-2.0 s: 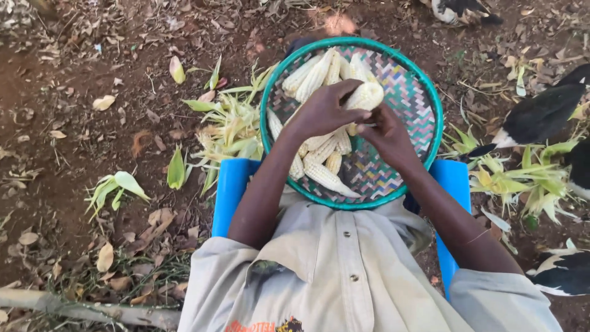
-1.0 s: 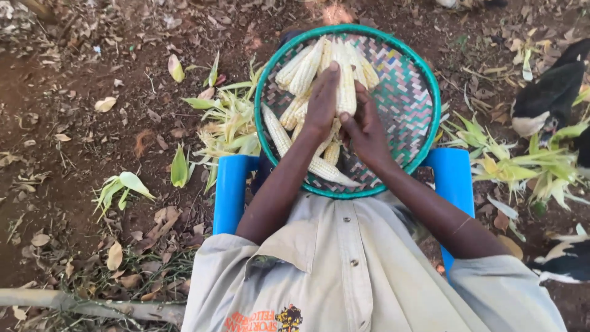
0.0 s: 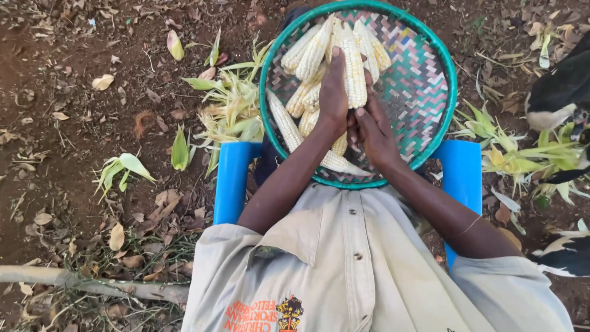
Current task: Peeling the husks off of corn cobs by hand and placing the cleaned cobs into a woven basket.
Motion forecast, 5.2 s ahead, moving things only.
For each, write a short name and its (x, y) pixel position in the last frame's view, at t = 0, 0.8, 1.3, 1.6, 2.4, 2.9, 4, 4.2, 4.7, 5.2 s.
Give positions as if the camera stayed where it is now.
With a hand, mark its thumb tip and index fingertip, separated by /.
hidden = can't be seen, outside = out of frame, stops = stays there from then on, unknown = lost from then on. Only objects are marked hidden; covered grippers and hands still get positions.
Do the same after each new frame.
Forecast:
left hand: (336, 55)/(366, 63) (335, 51)/(364, 78) (344, 58)/(339, 55) (340, 54)/(340, 53) (342, 55)/(342, 52) (341, 55)/(348, 54) (348, 56)/(356, 67) (345, 55)/(361, 69) (347, 56)/(361, 69) (340, 52)/(363, 56)
right hand: (359, 109)/(369, 77) (358, 107)/(362, 78) (359, 111)/(367, 81) (356, 110)/(366, 79) (358, 112)/(367, 80) (359, 108)/(368, 79) (361, 112)/(362, 86) (360, 111)/(362, 85) (361, 110)/(362, 85) (357, 109)/(353, 107)

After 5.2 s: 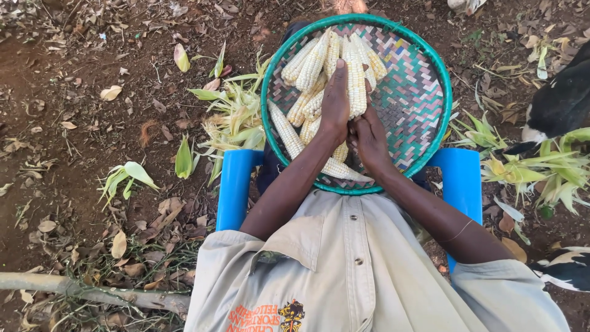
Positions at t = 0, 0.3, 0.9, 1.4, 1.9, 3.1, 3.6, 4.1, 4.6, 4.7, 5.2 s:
husked white corn cob: (355, 79) (345, 70) (331, 46) (339, 51) (333, 55) (334, 57) (328, 56) (333, 58) (328, 58) (329, 57) (333, 58)
left hand: (340, 63)/(362, 67) (328, 55)/(359, 59) (311, 37)/(342, 40) (323, 39)/(352, 56) (315, 41)/(348, 52) (317, 45)/(348, 57) (309, 43)/(342, 50) (315, 46)/(330, 45) (309, 44)/(341, 51) (311, 45)/(342, 52) (315, 43)/(348, 61)
right hand: (357, 117)/(353, 116) (350, 104)/(360, 75) (336, 84)/(333, 81) (342, 87)/(336, 92) (343, 83)/(335, 95) (343, 94)/(346, 106) (339, 91)/(338, 75) (340, 95)/(346, 107) (338, 90)/(345, 66) (338, 92)/(341, 92) (346, 94)/(350, 80)

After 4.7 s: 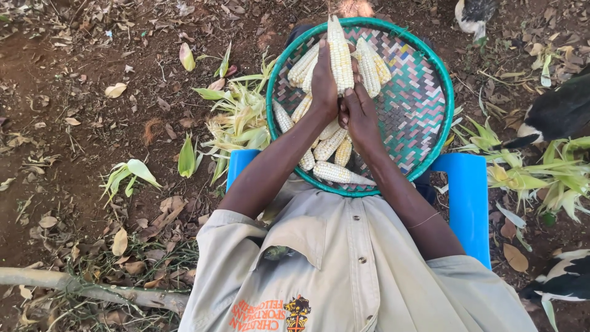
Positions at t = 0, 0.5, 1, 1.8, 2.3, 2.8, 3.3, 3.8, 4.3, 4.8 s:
husked white corn cob: (340, 57) (345, 58) (346, 58) (342, 56) (345, 58) (346, 56) (349, 50) (354, 53) stops
left hand: (323, 44)/(353, 52) (328, 42)/(359, 61) (333, 46)/(349, 56) (327, 42)/(347, 47) (328, 43)/(359, 62) (332, 45)/(343, 48) (340, 41)/(358, 54) (349, 40)/(362, 49) (353, 42)/(360, 50) (349, 45)/(360, 40)
right hand: (349, 92)/(350, 92) (355, 94)/(360, 81) (357, 88)/(356, 106) (352, 87)/(343, 84) (352, 90)/(353, 107) (351, 91)/(355, 73) (347, 88)/(341, 87) (348, 92)/(362, 63) (354, 92)/(357, 76) (351, 92)/(353, 68)

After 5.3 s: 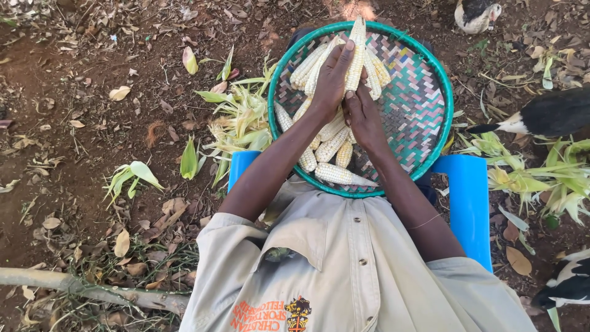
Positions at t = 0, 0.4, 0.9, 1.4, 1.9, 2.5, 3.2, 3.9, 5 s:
husked white corn cob: (356, 56) (362, 57) (356, 55) (360, 57) (356, 59) (359, 59) (356, 58) (360, 58) (372, 63)
left hand: (352, 48)/(361, 52) (356, 51)/(364, 59) (348, 46)/(363, 48) (356, 53)/(357, 45) (352, 48)/(350, 45) (354, 51)/(363, 44) (350, 49)/(365, 51) (356, 56)/(362, 47) (374, 69)/(367, 53)
right hand: (349, 95)/(348, 74) (353, 97)/(358, 68) (355, 93)/(344, 92) (350, 97)/(343, 84) (346, 95)/(347, 79) (354, 92)/(349, 74) (354, 94)/(354, 71) (355, 98)/(360, 72) (357, 98)/(349, 102)

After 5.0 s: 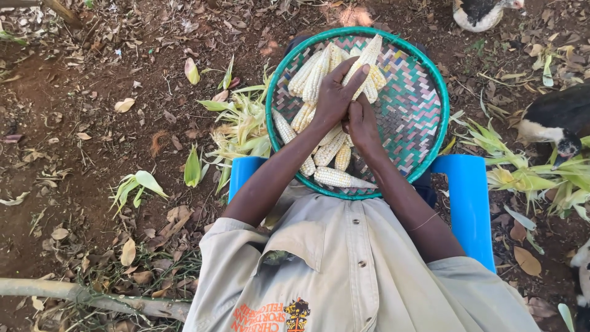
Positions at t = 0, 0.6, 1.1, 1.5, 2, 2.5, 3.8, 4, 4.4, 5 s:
husked white corn cob: (363, 67) (351, 63) (346, 64) (342, 63) (356, 67) (350, 63) (347, 63) (345, 61) (355, 65) (340, 59)
left hand: (365, 73)/(359, 57) (349, 60)/(351, 53) (339, 56)/(354, 68) (335, 57)/(351, 71) (352, 68)/(351, 59) (346, 61)/(353, 72) (344, 59)/(353, 69) (342, 59)/(353, 59) (353, 66)/(358, 57) (333, 53)/(352, 59)
right hand: (351, 102)/(343, 106) (346, 97)/(340, 82) (349, 92)/(349, 72) (345, 96)/(338, 83) (352, 98)/(358, 78) (355, 97)/(361, 85) (347, 99)/(347, 81) (343, 97)/(348, 78) (346, 102)/(353, 80) (350, 91)/(340, 90)

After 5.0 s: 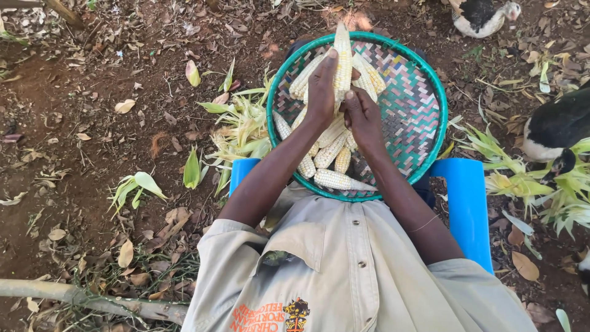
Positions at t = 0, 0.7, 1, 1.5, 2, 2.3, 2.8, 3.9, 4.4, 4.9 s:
husked white corn cob: (342, 63) (343, 63) (342, 62) (333, 61) (338, 66) (344, 71) (352, 74) (350, 71) (351, 72) (345, 72)
left hand: (335, 57)/(353, 63) (342, 55)/(343, 60) (339, 57)/(343, 66) (323, 52)/(346, 55) (337, 57)/(343, 50) (342, 67)/(321, 64) (356, 80)/(349, 66) (353, 74)/(334, 60) (350, 72)/(330, 61) (347, 69)/(324, 64)
right hand: (351, 94)/(341, 93) (343, 98)/(342, 88) (343, 99)/(346, 71) (344, 99)/(342, 80) (352, 92)/(350, 94) (361, 90)/(354, 100) (369, 96)/(354, 94) (367, 99)/(358, 104) (363, 105)/(358, 91) (360, 100)/(377, 93)

